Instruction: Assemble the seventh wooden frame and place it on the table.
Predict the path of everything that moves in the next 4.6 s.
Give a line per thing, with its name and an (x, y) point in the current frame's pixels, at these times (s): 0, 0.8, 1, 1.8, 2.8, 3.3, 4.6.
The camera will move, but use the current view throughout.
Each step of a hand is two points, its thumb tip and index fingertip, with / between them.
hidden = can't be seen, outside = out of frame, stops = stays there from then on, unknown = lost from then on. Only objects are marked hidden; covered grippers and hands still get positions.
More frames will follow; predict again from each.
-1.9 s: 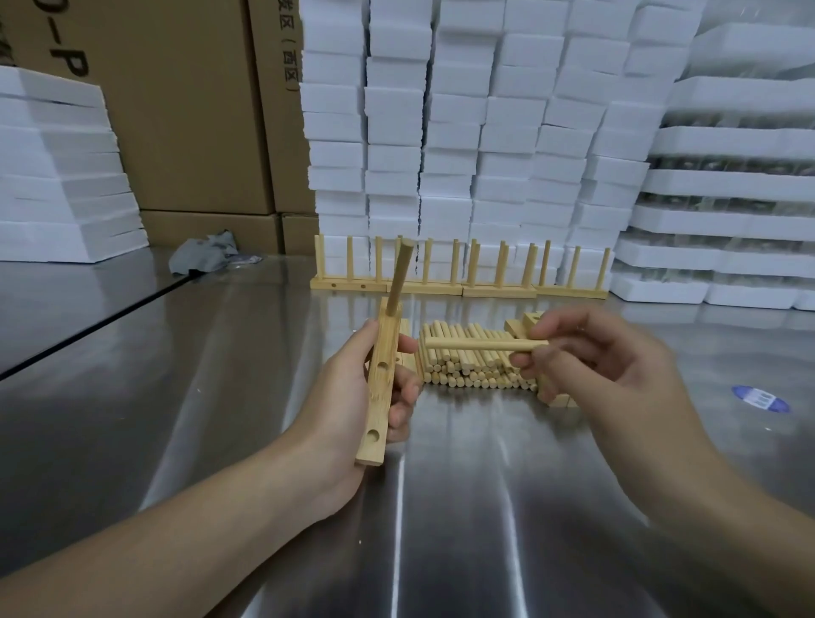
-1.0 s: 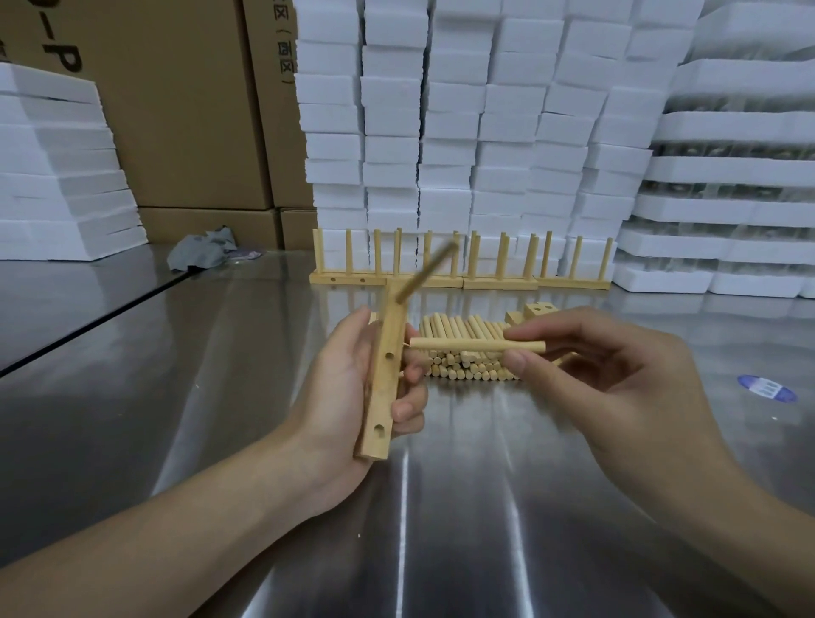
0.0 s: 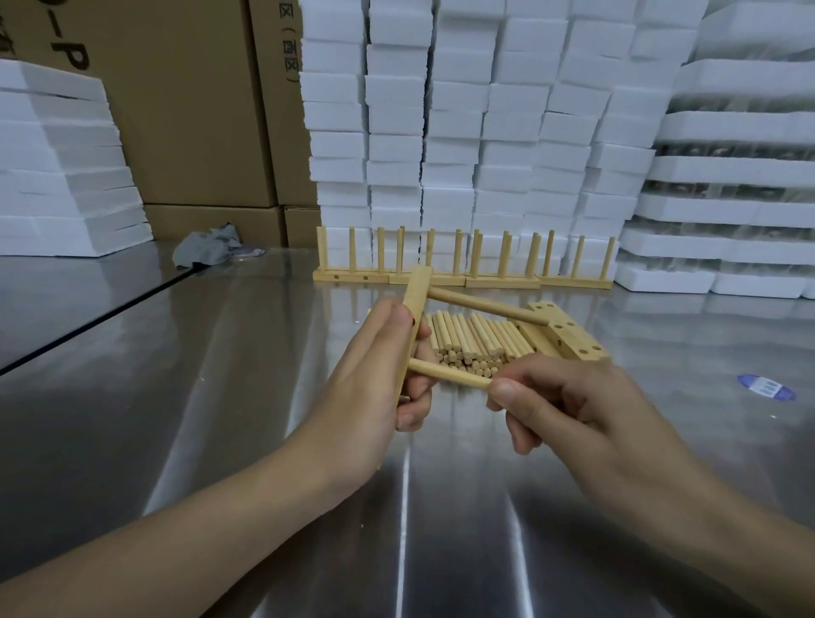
wooden frame bar with holes and peg: (410, 334) (454, 351) (429, 320) (368, 352) (366, 353) (365, 354) (435, 318)
wooden dowel: (465, 378) (499, 426) (482, 374) (422, 334) (426, 330) (427, 340) (502, 279)
wooden dowel: hidden hidden hidden hidden (432, 405) (436, 417) (534, 330)
left hand: (406, 308)/(427, 345) (458, 347)/(456, 390) (419, 303)/(444, 348) (353, 302)/(386, 333) (368, 299)/(389, 327) (360, 295)/(385, 325) (441, 291)/(442, 280)
right hand: (494, 377)/(493, 412) (470, 387)/(510, 458) (486, 340)/(473, 406) (507, 365)/(504, 353) (481, 415)/(476, 402) (481, 416)/(467, 421) (533, 316)/(541, 332)

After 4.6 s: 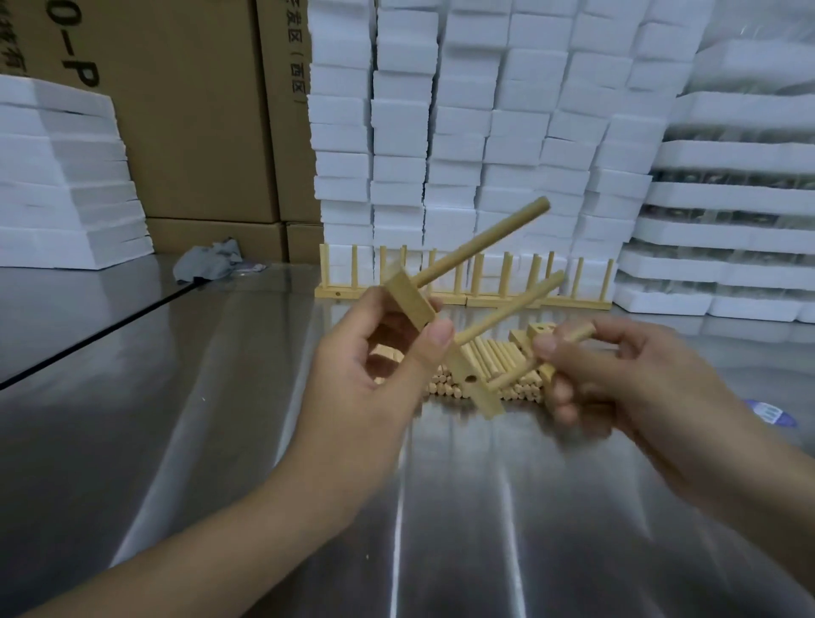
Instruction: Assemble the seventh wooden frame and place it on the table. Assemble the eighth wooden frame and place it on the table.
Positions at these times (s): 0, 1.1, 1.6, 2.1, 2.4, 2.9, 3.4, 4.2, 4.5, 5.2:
wooden frame bar with holes and peg: (443, 344) (589, 321) (584, 313) (579, 306) stops
wooden dowel: (509, 307) (601, 287) (592, 283) (583, 279) stops
wooden dowel: (541, 358) (631, 297) (621, 290) (612, 283) stops
wooden bar with holes: (567, 355) (567, 355) (567, 355) (567, 355) (567, 355) (567, 355) (567, 355) (567, 355) (567, 355) (530, 263)
left hand: (450, 319)/(450, 306) (475, 405)/(489, 403) unknown
right hand: (540, 344)/(547, 359) (627, 303)/(630, 325) unknown

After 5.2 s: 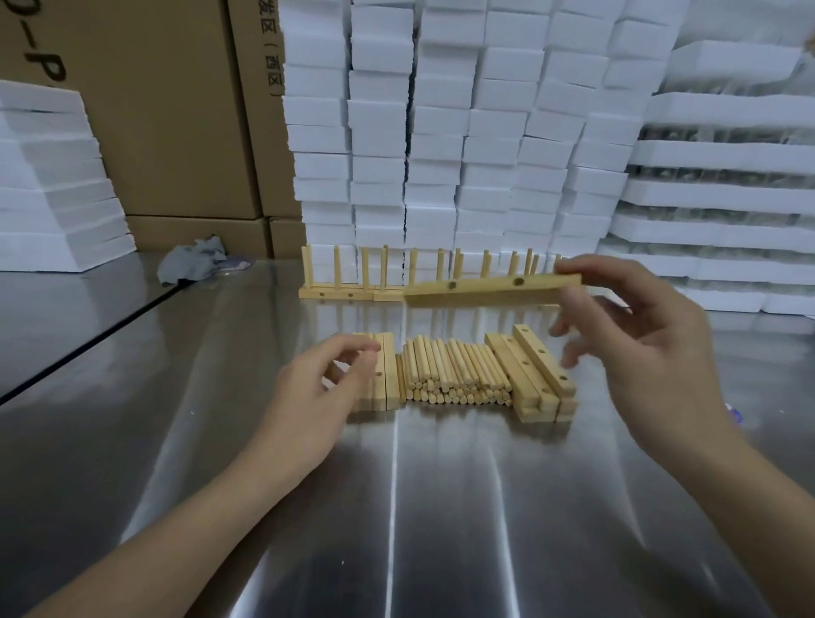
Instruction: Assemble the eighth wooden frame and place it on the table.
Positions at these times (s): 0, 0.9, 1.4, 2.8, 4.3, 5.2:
wooden bar with holes: (492, 291) (437, 448) (437, 448) (437, 448) (444, 447) (443, 445)
wooden dowel: hidden hidden hidden (427, 355) (393, 405) (393, 404)
left hand: (369, 352)/(379, 345) (344, 352)/(307, 395) (421, 346)/(430, 335) (389, 311)/(407, 311) (395, 404)/(408, 399) (402, 410)/(413, 406)
right hand: (569, 292)/(562, 273) (550, 336)/(579, 382) (533, 344)/(547, 383) (444, 409)/(447, 410) (451, 448)/(441, 430) (450, 448)/(440, 430)

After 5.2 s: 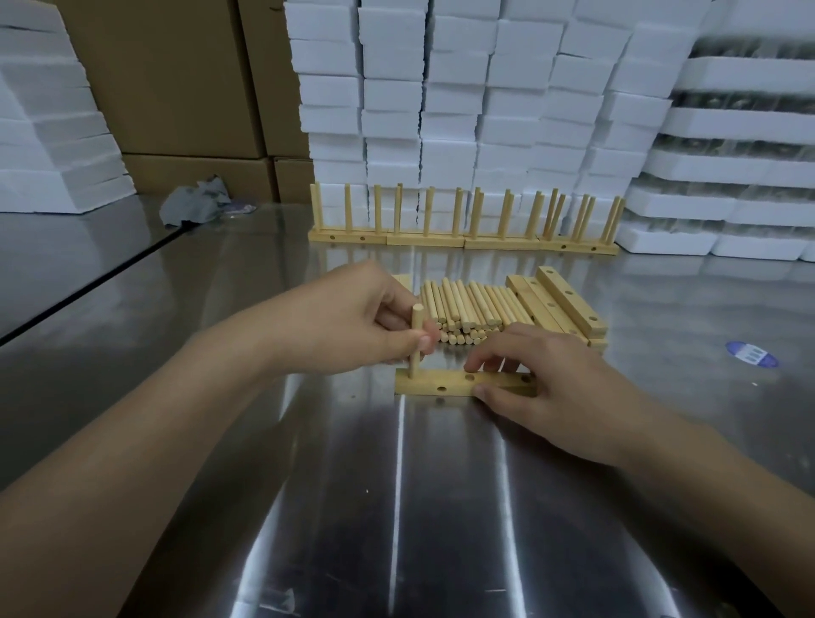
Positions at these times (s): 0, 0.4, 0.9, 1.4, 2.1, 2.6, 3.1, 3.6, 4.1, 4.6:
wooden dowel: hidden hidden hidden hidden hidden hidden (506, 283) (502, 273) (505, 307) (484, 344)
left hand: (425, 347)/(436, 343) (451, 328)/(441, 345) (455, 320)/(445, 302) (397, 350)/(433, 326) (344, 283)/(375, 285) (357, 295)/(391, 298) (404, 249)/(428, 268) (448, 289)/(451, 271) (440, 325)/(475, 293) (434, 332)/(502, 285)
right hand: (474, 386)/(463, 369) (476, 389)/(463, 371) (477, 389)/(464, 371) (473, 374)/(466, 362) (456, 365)/(458, 324) (456, 366)/(451, 319) (551, 273)/(560, 265) (553, 278)/(570, 257) (515, 297)/(491, 302) (481, 335)/(484, 358)

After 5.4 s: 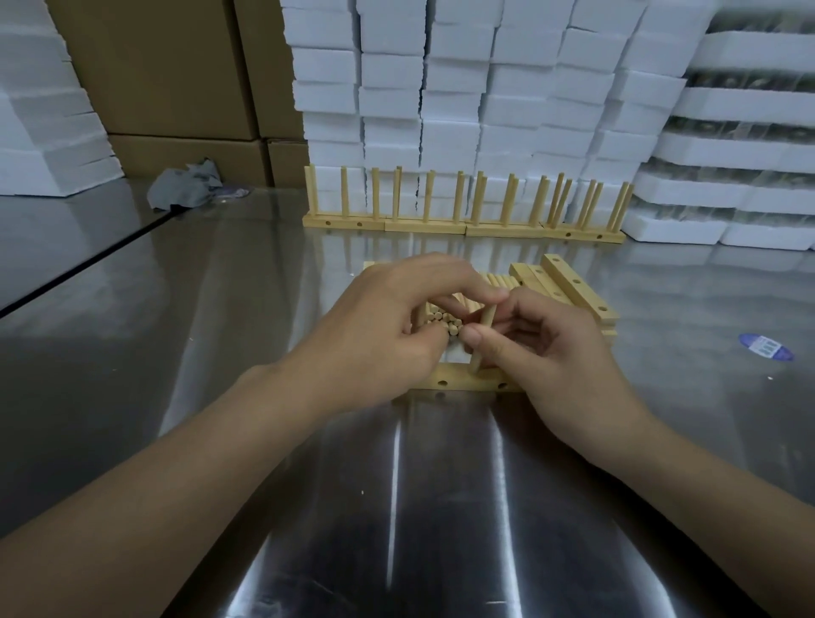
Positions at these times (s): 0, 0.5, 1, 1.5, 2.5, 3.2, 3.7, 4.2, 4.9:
wooden dowel: hidden hidden hidden hidden (491, 260) (545, 236) (552, 327) (548, 331) (546, 330)
left hand: (431, 328)/(497, 297) (433, 328)/(495, 296) (431, 330)/(502, 283) (362, 267)/(386, 244) (433, 270)/(434, 243) (406, 253)/(433, 247) (408, 260)/(436, 263) (420, 262)/(451, 259) (439, 394)/(433, 365)
right hand: (463, 330)/(470, 335) (459, 329)/(467, 329) (460, 335)/(472, 326) (498, 322)/(492, 289) (540, 277)/(552, 251) (617, 222)/(582, 219) (557, 290)/(552, 304) (535, 331)/(543, 343) (521, 332)/(534, 344)

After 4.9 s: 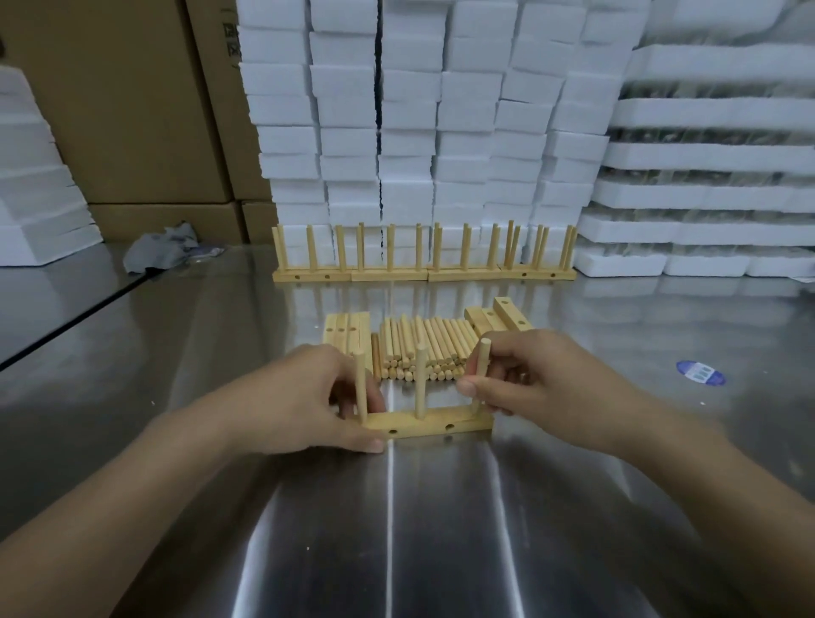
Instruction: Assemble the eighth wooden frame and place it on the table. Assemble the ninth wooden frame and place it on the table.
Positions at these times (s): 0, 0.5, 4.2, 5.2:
wooden bar with holes: (419, 423) (338, 293) (296, 280) (296, 280)
wooden dowel: (360, 386) (271, 264) (261, 253) (261, 253)
wooden dowel: (422, 381) (319, 255) (292, 253) (292, 253)
wooden dowel: (481, 375) (370, 247) (326, 254) (326, 254)
wooden bar with holes: (520, 322) (520, 322) (520, 322) (436, 413)
left hand: (387, 443)/(384, 414) (305, 309)/(310, 295) (518, 427)/(475, 437) (360, 374)/(358, 379)
right hand: (457, 378)/(474, 388) (579, 291)/(576, 321) (514, 303)/(529, 288) (470, 410)/(465, 397)

